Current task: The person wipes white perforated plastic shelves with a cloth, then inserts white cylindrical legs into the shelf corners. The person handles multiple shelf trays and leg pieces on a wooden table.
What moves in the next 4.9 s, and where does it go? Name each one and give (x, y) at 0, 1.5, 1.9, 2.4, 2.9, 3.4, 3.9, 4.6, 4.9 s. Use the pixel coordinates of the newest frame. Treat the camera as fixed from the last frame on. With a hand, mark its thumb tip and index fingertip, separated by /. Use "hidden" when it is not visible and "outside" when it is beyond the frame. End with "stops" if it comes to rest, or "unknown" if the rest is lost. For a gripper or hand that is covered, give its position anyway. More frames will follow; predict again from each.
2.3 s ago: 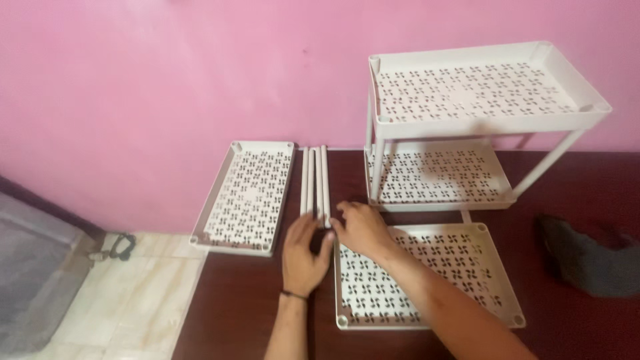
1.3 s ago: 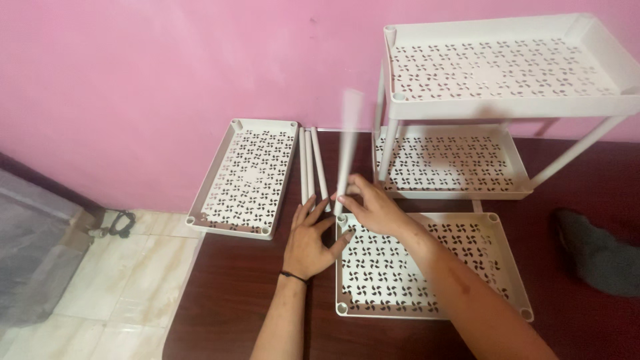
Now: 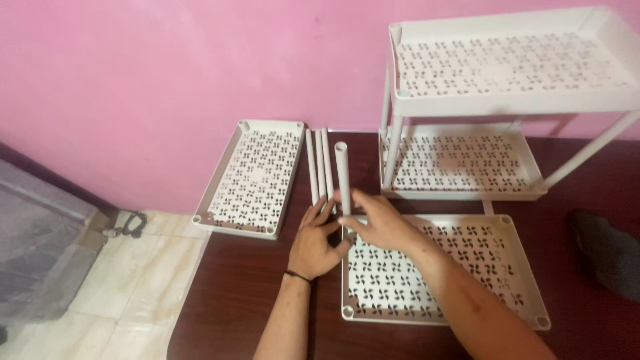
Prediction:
white cylindrical leg: (343, 182) (346, 167) stops
white cylindrical leg: (327, 165) (316, 142) (536, 171) (577, 178) (526, 166) (537, 164) (554, 160) stops
white cylindrical leg: (320, 165) (320, 165) (320, 165) (320, 165) (320, 165) (320, 165) (320, 165) (317, 168) (318, 150)
left hand: (348, 238)/(345, 217) (350, 230)/(343, 218) (386, 231)/(369, 240) (510, 289)/(489, 202) (507, 289)/(484, 206) (516, 293)/(487, 211) (348, 228)/(346, 232) (341, 239)/(322, 213) (341, 240)/(323, 211)
right hand: (340, 216)/(336, 200) (343, 187)/(345, 179) (471, 183)/(474, 178) (512, 201)/(528, 185) (494, 202)/(502, 194) (510, 194)/(521, 178) (471, 217)/(481, 216) (318, 189)/(326, 186) (315, 174)/(325, 176)

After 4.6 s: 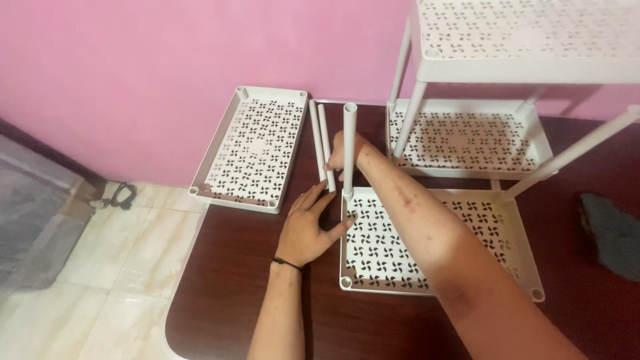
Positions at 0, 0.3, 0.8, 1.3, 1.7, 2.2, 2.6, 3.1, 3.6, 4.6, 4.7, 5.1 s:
white perforated shelf tray: (436, 240) (436, 240) (436, 240) (436, 240) (436, 240) (436, 240) (436, 240) (436, 240) (436, 240) (420, 235) (413, 231) (353, 242)
white cylindrical leg: (326, 147) (328, 127) (429, 153) (370, 206) (362, 216) (390, 171) stops
white cylindrical leg: (317, 141) (317, 141) (317, 141) (317, 141) (317, 141) (317, 130) (333, 123) (621, 245) (577, 249) (564, 226) (558, 216) (474, 169)
left hand: (353, 223)/(333, 195) (353, 223)/(333, 192) (351, 279)/(360, 209) (354, 265)/(363, 216) (356, 264)/(367, 219) (367, 269)/(366, 223) (345, 266)/(340, 233) (519, 292)/(538, 256) (520, 282)/(543, 264) (386, 351)/(364, 321) (366, 336)/(323, 288) outside/(322, 351)
right hand: (327, 169)/(334, 166) (324, 153)/(335, 156) (371, 202)/(369, 196) (358, 242)/(356, 228) (357, 250)/(356, 241) (316, 174)/(329, 142) (369, 189)/(367, 185) (552, 274)/(551, 260) (549, 285)/(549, 268) (533, 259)/(528, 250) (525, 255)/(517, 247) (450, 212)/(446, 208)

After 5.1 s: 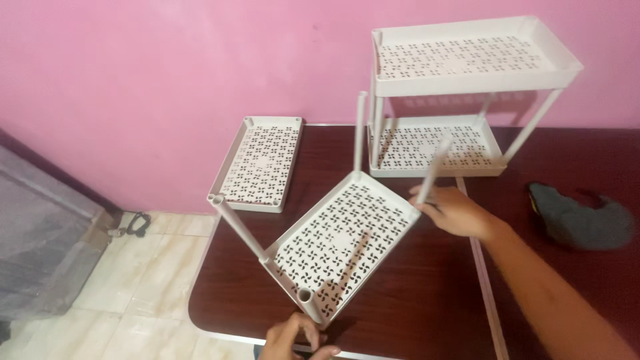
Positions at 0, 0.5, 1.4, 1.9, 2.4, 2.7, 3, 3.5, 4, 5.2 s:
white perforated shelf tray: (340, 242) (314, 224) (330, 172) stops
white perforated shelf tray: (260, 163) (260, 163) (260, 163) (246, 167) (248, 226) (332, 271) (405, 272) (514, 262) (539, 268) (538, 260)
white cylindrical leg: (432, 172) (364, 129) (366, 74) stops
dark gray cloth: (580, 218) (580, 218) (580, 218) (580, 218) (580, 218) (580, 218) (580, 218) (579, 211) (471, 230) (492, 233)
left hand: (335, 346)/(315, 333) (327, 298)/(323, 289) (303, 226)/(302, 218) (210, 209)/(196, 198) (234, 281)/(233, 277) (277, 263)/(263, 228) (342, 272)/(337, 246) (425, 248)/(416, 222) (440, 237)/(441, 218) (450, 255)/(429, 216)
right hand: (416, 207)/(414, 206) (360, 166)/(366, 166) (373, 197)/(382, 205) (234, 236)/(232, 204) (291, 267)/(281, 263) (417, 268)/(399, 268) (478, 250)/(476, 260) (587, 205)/(584, 193) (446, 224)/(443, 212) (439, 211)/(454, 218)

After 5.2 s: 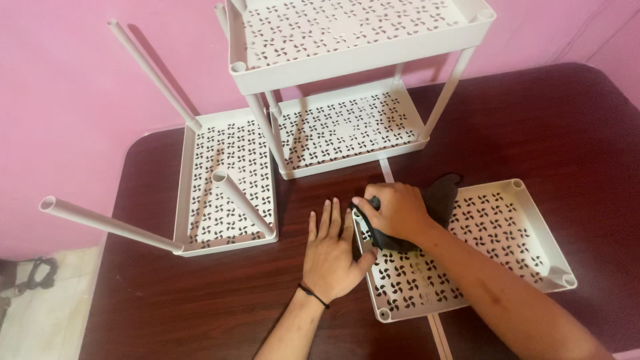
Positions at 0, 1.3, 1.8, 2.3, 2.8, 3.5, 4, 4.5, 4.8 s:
left hand: (372, 251)/(344, 210) (384, 282)/(341, 209) (383, 299)/(342, 210) (382, 298)/(342, 211) (383, 296)/(343, 210) (383, 293)/(339, 209) (385, 294)/(343, 207) (368, 257)/(346, 209) (366, 260)/(347, 208)
right hand: (352, 204)/(371, 206) (362, 227)/(358, 205) (359, 224)/(360, 204) (359, 226)/(354, 204) (361, 225)/(358, 206) (367, 220)/(360, 205) (364, 216)/(356, 202) (364, 217)/(355, 206) (369, 217)/(371, 201)

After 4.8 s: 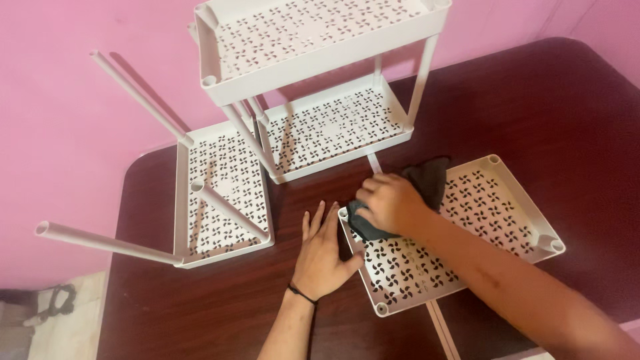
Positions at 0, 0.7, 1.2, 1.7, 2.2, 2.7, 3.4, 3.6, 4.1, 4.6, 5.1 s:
white perforated shelf tray: (446, 234) (442, 244) (438, 243) (436, 244) (436, 249) (428, 245) (407, 237) (405, 236) (410, 235) (406, 227) (408, 223)
dark gray cloth: (405, 198) (439, 190) (420, 198) (416, 199) (420, 201) (419, 196) (454, 171) (435, 178) (442, 174) (458, 166) (458, 164)
left hand: (360, 255)/(337, 206) (350, 234)/(338, 208) (344, 227)/(337, 216) (340, 232)/(334, 215) (339, 226)/(335, 218) (336, 224)/(329, 213) (323, 219)/(319, 212) (332, 229)/(319, 214) (324, 223)/(322, 211) (321, 222)/(320, 208) (319, 212)/(309, 203)
right hand: (360, 213)/(362, 197) (386, 206)/(370, 187) (361, 224)/(345, 209) (346, 229)/(338, 214) (346, 219)/(347, 207) (346, 218)/(348, 204) (394, 181)/(399, 166) (358, 203)/(367, 186) (373, 193)/(374, 179) (439, 162)/(439, 150) (446, 157)/(449, 145)

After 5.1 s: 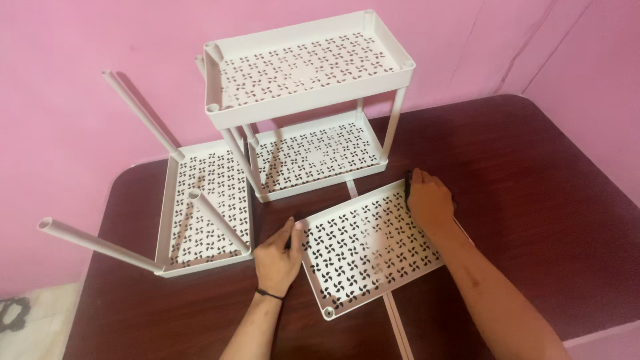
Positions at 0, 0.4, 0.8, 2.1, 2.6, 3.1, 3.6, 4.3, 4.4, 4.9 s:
dark gray cloth: (425, 193) (419, 194) (411, 191) (418, 193) (418, 206) (411, 206) (410, 204) (406, 203) (409, 200) (403, 202)
left hand: (299, 227)/(291, 219) (308, 231)/(295, 221) (322, 240)/(321, 228) (313, 233)/(315, 226) stops
right hand: (415, 185)/(418, 176) (407, 185)/(422, 188) (405, 184)/(415, 191) (411, 189)/(415, 171) (418, 190)/(416, 171) (414, 192)/(419, 190) (415, 192)/(419, 192) (405, 184)/(417, 189) (410, 180)/(418, 192) (401, 188)/(403, 173)

